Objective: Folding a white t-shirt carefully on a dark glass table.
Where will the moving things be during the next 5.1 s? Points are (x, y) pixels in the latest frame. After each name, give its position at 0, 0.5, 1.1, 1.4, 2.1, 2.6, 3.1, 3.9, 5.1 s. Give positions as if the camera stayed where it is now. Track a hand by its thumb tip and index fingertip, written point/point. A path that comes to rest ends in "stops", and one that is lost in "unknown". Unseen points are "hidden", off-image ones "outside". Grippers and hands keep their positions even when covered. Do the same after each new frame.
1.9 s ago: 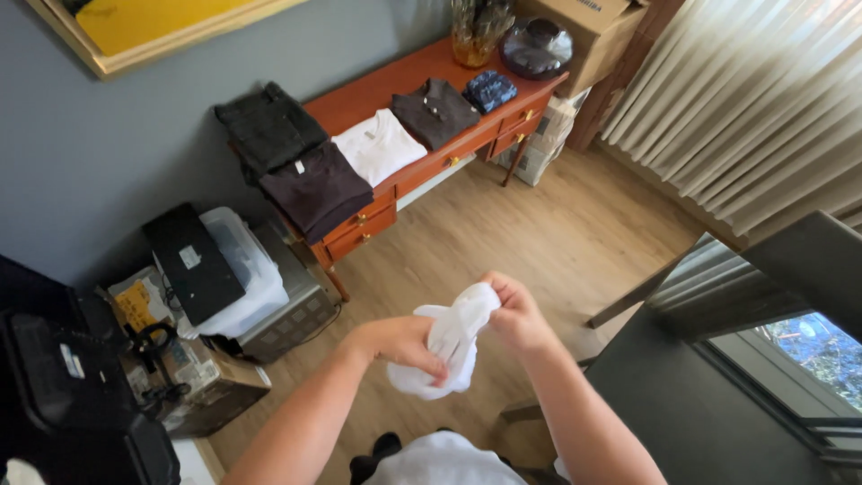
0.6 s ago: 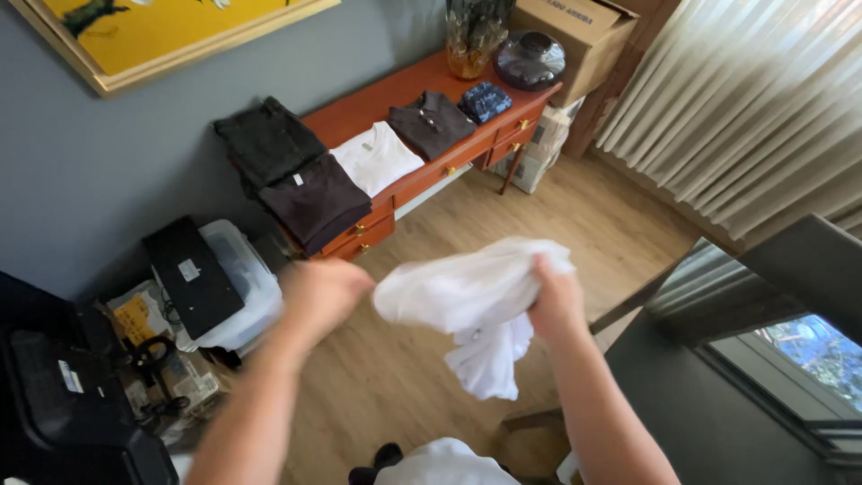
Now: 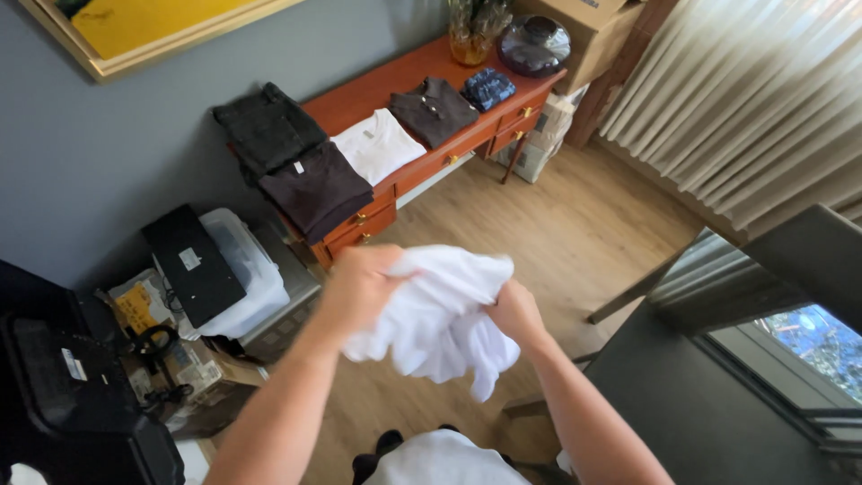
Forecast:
white t-shirt: (436, 315) (461, 358) (449, 354) (465, 351) (435, 333) (459, 335) (452, 337) (464, 355) (484, 339)
left hand: (420, 273)/(411, 270) (443, 320)/(429, 312) (449, 353)/(453, 333) (459, 338)/(462, 308) (434, 324)/(440, 307) (440, 353)/(462, 324) (431, 294)/(445, 277) (443, 292)/(437, 278) (459, 321)/(439, 257)
right hand: (484, 311)/(484, 300) (462, 315)/(457, 303) (474, 298)/(470, 304) (469, 302)/(467, 299) (461, 307)/(457, 301) (489, 308)/(483, 293) (473, 335)/(469, 324) (537, 323)/(478, 294) (465, 311)/(459, 301)

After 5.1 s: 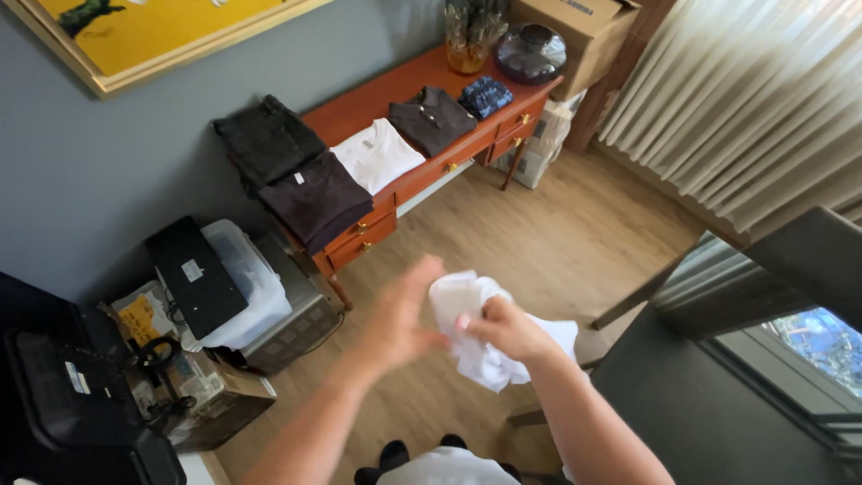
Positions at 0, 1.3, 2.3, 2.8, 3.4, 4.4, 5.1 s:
white t-shirt: (485, 344) (461, 336) (400, 302) (387, 293) (394, 319) (405, 303) (423, 343)
left hand: (458, 326)/(437, 263) (446, 332)/(441, 322) (379, 243)/(379, 238) (372, 247)/(371, 242) (394, 263)/(393, 257) (315, 242)/(297, 239) (317, 356)/(314, 349)
right hand: (465, 316)/(459, 306) (475, 292)/(460, 273) (485, 354)/(485, 340) unknown

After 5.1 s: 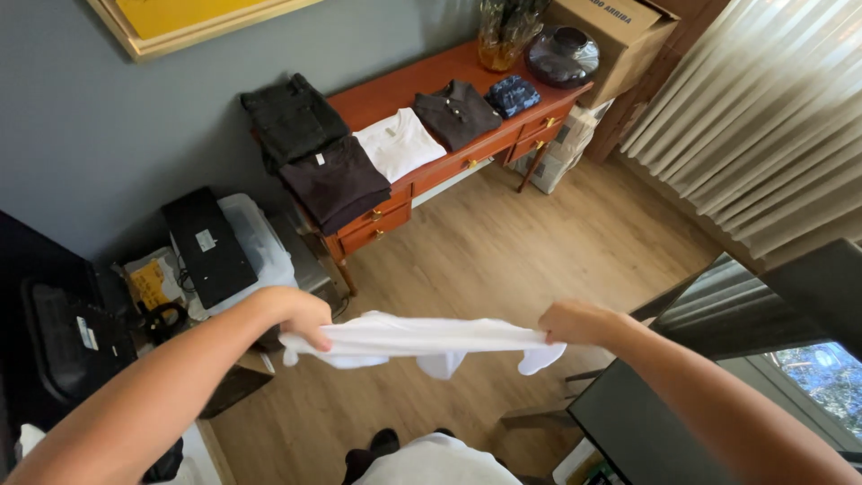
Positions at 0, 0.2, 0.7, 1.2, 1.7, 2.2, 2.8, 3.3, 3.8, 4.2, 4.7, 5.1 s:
white t-shirt: (428, 338) (441, 288) (437, 274) (490, 340) (436, 286) (474, 338) (486, 317) (491, 303) (508, 275) (497, 279) (473, 246) (488, 152)
left hand: (322, 340)/(320, 332) (330, 239)/(327, 242) (370, 288)/(376, 289) (362, 297)/(354, 291) (332, 227)/(339, 232) (403, 276)/(402, 259) (361, 232)/(367, 218) (412, 278)/(416, 276) (376, 190)/(375, 187) (389, 185)/(379, 191) (369, 176)/(367, 166) (406, 84)/(406, 75)
right hand: (548, 327)/(548, 324) (563, 258)/(562, 262) (559, 318)/(553, 309) (569, 299)/(559, 308) (567, 323)/(563, 320) (627, 275)/(611, 274) (583, 331)/(585, 331) (578, 370)/(586, 376) (667, 239)/(658, 245) (649, 254)/(655, 250) (620, 210)/(623, 211) (631, 152)/(627, 158)

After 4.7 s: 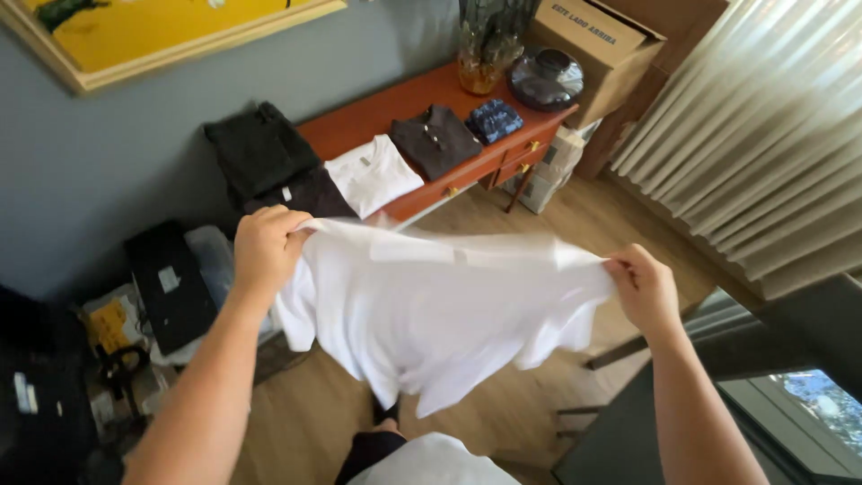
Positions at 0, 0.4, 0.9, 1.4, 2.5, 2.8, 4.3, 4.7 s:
white t-shirt: (438, 304) (456, 183) (602, 161) (746, 215) outside (809, 453) outside (822, 476)
left hand: (316, 230)/(314, 219) (365, 120)/(364, 111) (561, 77)/(554, 83) (774, 127)/(759, 136) outside (831, 383)/(824, 382) outside outside/(855, 362)
right hand: (604, 259)/(608, 260) (616, 192)/(612, 198) (728, 251)/(720, 255) (788, 323)/(790, 332) outside outside outside outside

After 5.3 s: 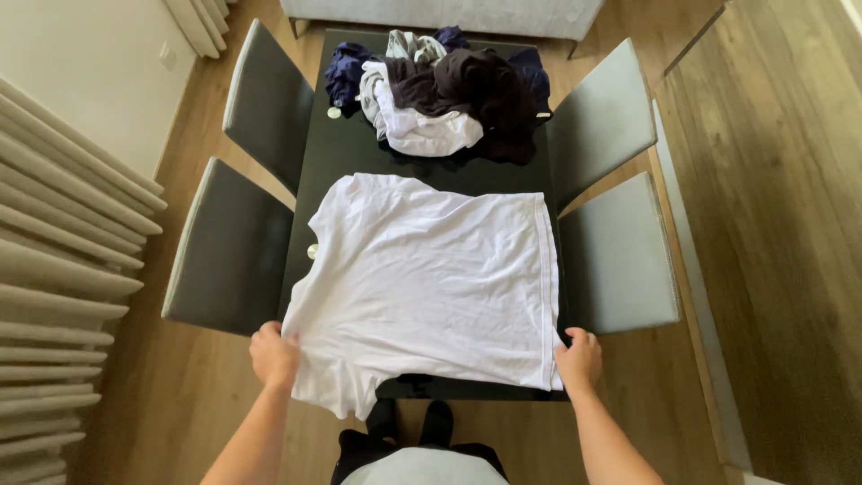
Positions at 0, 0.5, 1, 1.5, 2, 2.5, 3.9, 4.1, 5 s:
white t-shirt: (428, 286) (433, 278) (436, 304) (424, 298) (399, 298) (373, 280) (433, 287) (433, 285) (426, 289)
left hand: (303, 332)/(290, 328) (382, 366)/(379, 360) (389, 382)/(383, 370) (310, 329)/(296, 312) (305, 314)/(294, 313) (261, 312)/(256, 298) (407, 210)/(402, 201) (402, 204)/(397, 198) (468, 237)/(468, 223)
right hand: (556, 344)/(565, 333) (524, 364)/(528, 362) (516, 383)/(518, 376) (439, 309)/(439, 298) (315, 241)/(308, 229) (300, 250)/(287, 229) (551, 226)/(560, 226) (548, 225)/(553, 210) (531, 230)/(536, 233)

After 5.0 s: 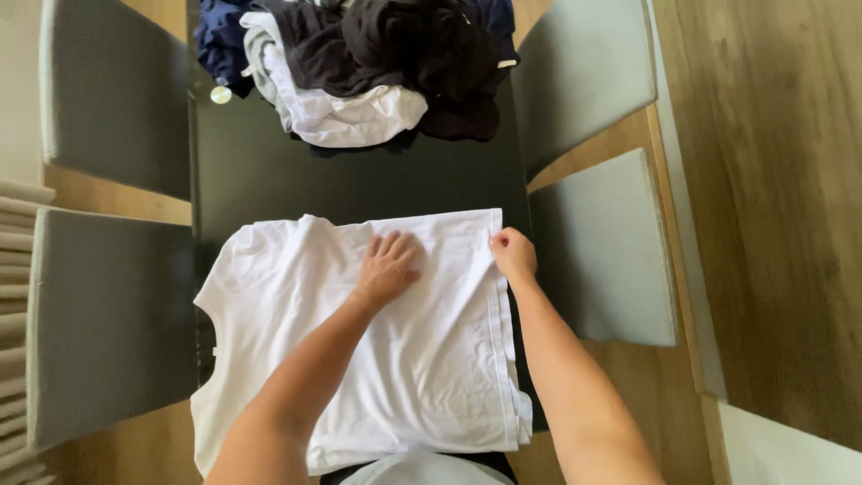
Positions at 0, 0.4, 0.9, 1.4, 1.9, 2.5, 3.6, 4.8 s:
white t-shirt: (370, 337) (379, 343) (390, 336) (392, 335) (361, 338) (338, 350) (321, 347) (331, 327)
left hand: (414, 269)/(412, 249) (451, 268)/(453, 243) (484, 268)/(487, 233) (486, 261)/(490, 225) (278, 259)/(261, 239) (215, 312)/(210, 301) (232, 287)/(222, 271) (252, 258)/(240, 234)
right hand: (494, 237)/(501, 239) (488, 302)/(503, 299) (522, 313)/(531, 322) (517, 326)/(525, 315) (366, 258)/(367, 241) (327, 269)/(323, 265) (282, 229)/(294, 210) (304, 203)/(311, 190)

